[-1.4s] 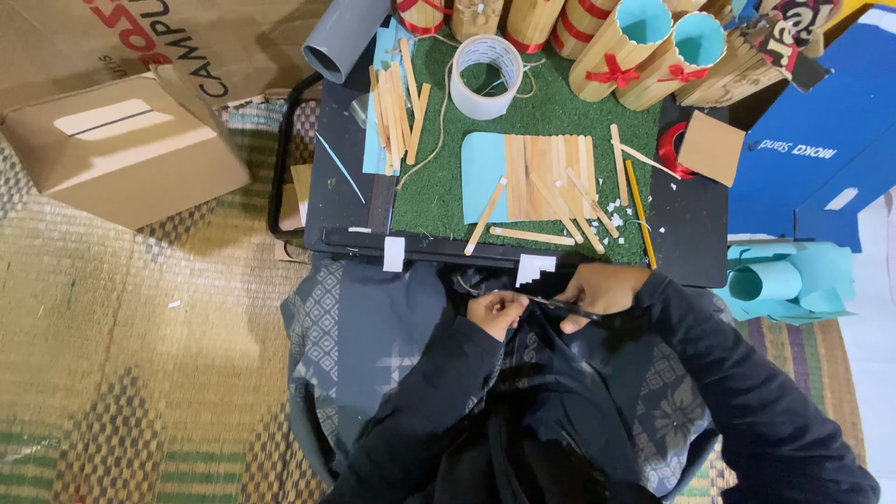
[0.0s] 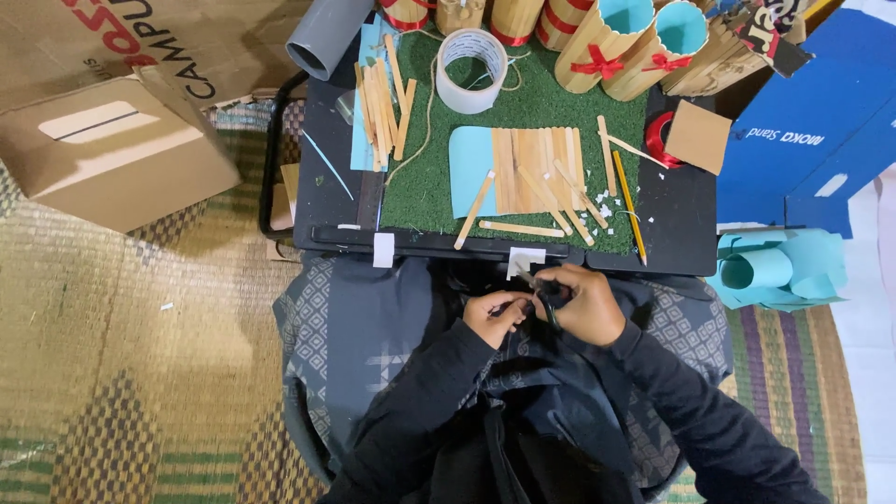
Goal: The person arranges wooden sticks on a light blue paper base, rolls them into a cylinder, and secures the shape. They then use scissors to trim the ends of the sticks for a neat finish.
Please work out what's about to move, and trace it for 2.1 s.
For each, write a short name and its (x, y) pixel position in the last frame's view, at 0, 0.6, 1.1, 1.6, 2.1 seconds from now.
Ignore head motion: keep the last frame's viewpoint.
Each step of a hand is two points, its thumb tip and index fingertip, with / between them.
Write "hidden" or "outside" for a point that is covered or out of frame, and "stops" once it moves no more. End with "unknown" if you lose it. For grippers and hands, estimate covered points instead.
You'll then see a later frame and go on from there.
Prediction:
black-handled scissors: (546, 294) (547, 150) (546, 145) (550, 150) (542, 151)
right hand: (528, 306)/(538, 279) (534, 176)/(540, 152) (533, 170)/(536, 154) stops

